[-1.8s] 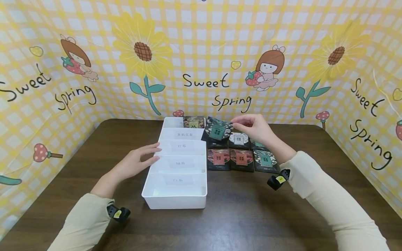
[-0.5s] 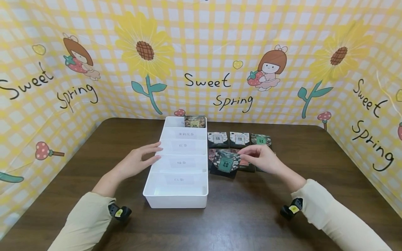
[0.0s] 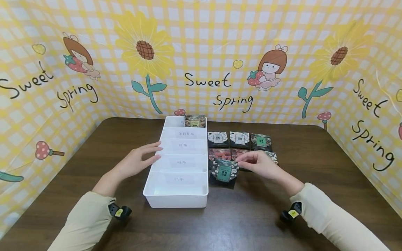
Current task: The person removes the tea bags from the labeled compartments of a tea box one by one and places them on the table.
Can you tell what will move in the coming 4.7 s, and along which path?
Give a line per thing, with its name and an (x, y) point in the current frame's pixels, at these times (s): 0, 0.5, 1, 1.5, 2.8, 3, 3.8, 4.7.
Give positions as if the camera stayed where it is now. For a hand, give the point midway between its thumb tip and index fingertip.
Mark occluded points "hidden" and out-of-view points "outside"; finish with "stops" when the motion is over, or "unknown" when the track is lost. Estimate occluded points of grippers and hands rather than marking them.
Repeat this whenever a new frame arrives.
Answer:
teal-label tea bag: (224, 172) (222, 180) (221, 184) stops
right hand: (229, 162) (226, 167) (224, 170) (223, 171) (218, 149) (215, 139) (206, 120) (199, 115)

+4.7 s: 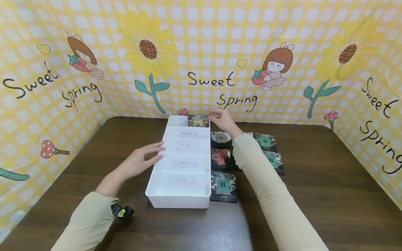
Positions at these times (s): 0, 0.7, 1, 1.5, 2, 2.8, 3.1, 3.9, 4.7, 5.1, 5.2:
yellow-label tea bag: (199, 123) (199, 122) (199, 122) (199, 117) (201, 110) (206, 109) (211, 110) (224, 117) (231, 130) (236, 138) (237, 142)
right hand: (202, 115) (199, 118) (200, 116) (202, 109) (205, 102) (210, 100) (215, 100) (229, 108) (237, 120) (241, 127) (242, 132)

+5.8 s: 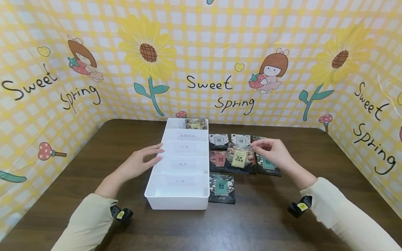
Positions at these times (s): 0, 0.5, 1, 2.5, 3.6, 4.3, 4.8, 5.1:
yellow-label tea bag: (240, 158) (244, 167) (249, 176) (248, 187) stops
right hand: (243, 147) (248, 156) (253, 164) (249, 173) (240, 156) (222, 133) (213, 124) (211, 122)

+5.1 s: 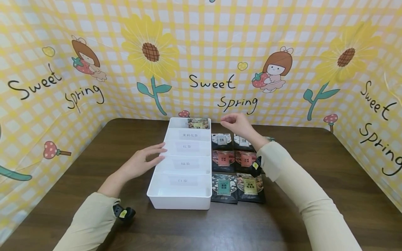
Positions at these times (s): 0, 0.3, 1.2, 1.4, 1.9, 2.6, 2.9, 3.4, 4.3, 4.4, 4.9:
yellow-label tea bag: (199, 125) (199, 125) (199, 125) (199, 125) (199, 125) (199, 124) (200, 120) (201, 116) (210, 115) (212, 116) (218, 120)
right hand: (214, 122) (210, 121) (201, 118) (200, 118) (200, 122) (200, 119) (202, 115) (204, 110) (214, 106) (216, 107) (223, 111)

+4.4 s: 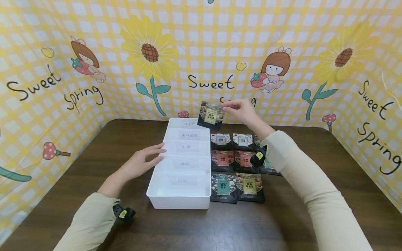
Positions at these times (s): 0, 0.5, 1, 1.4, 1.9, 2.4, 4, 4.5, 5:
yellow-label tea bag: (211, 116) (217, 119) (222, 126) (227, 132) (238, 138) (252, 146) (280, 181) (280, 186) (278, 189)
right hand: (215, 107) (222, 111) (227, 117) (232, 123) (244, 129) (258, 136) (284, 169) (280, 172) (276, 174)

